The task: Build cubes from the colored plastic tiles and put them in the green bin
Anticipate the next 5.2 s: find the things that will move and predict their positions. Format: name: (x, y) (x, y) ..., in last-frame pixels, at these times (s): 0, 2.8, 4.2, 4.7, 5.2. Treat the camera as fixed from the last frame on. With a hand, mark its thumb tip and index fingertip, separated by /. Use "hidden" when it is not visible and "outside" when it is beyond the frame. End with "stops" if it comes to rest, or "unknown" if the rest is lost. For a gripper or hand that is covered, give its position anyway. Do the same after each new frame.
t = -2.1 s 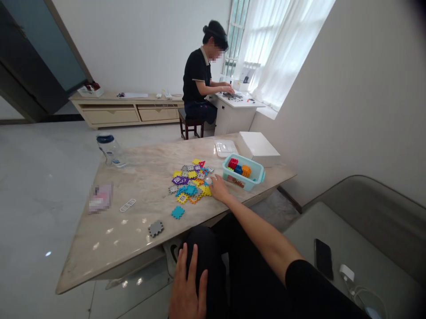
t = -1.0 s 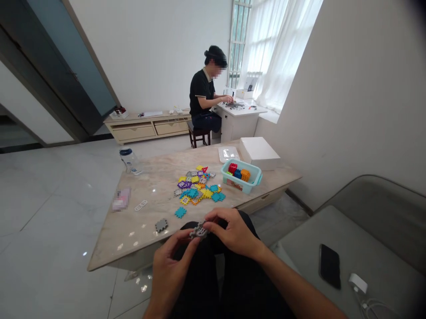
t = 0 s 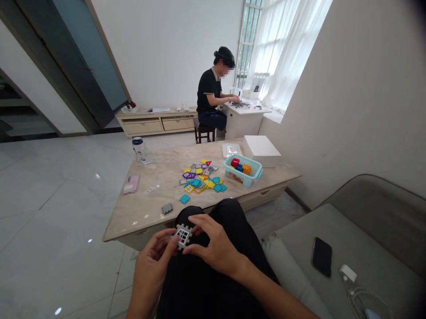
gray tile with white window insert: (183, 236) (201, 221) hidden (188, 222) (183, 220)
left hand: (181, 237)/(175, 229) (200, 220)/(198, 217) unknown
right hand: (182, 253)/(185, 223) (231, 203)/(228, 202) (235, 202)/(231, 200) (201, 203)/(197, 202) (186, 219)/(183, 218)

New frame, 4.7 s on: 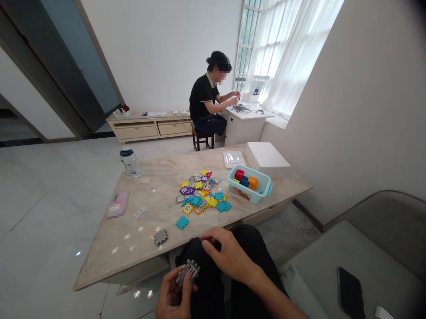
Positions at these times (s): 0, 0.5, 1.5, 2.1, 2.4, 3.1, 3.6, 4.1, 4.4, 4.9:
gray tile with white window insert: (188, 272) (183, 272) (162, 238) (163, 239) (165, 237) stops
right hand: (205, 242)/(200, 239) (186, 270)/(182, 267) (243, 236)/(240, 235) (243, 233)/(241, 232) (242, 232)/(241, 232) stops

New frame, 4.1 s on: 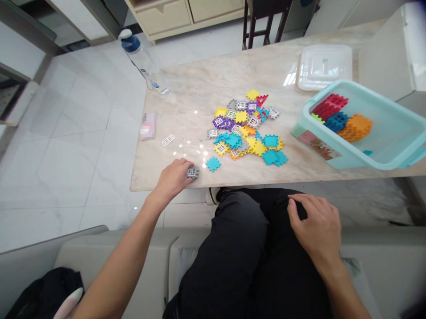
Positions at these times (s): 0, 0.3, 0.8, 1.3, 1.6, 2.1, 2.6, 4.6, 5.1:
gray tile with white window insert: (273, 113) (273, 113) (273, 113) (273, 113) (273, 113) (273, 113) hidden (145, 316) outside
left hand: (191, 178)/(195, 168) (192, 181)/(193, 171) (195, 178)/(194, 169) (216, 195)/(216, 174) (257, 221)/(258, 202) (220, 225)/(224, 205) (215, 216)/(215, 199) unknown

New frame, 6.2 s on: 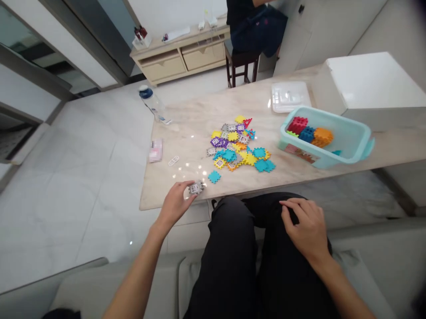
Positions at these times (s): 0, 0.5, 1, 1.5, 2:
left hand: (195, 193)/(194, 183) (197, 191)/(196, 181) (199, 190)/(198, 181) (197, 191)/(198, 182) (202, 188)/(194, 169)

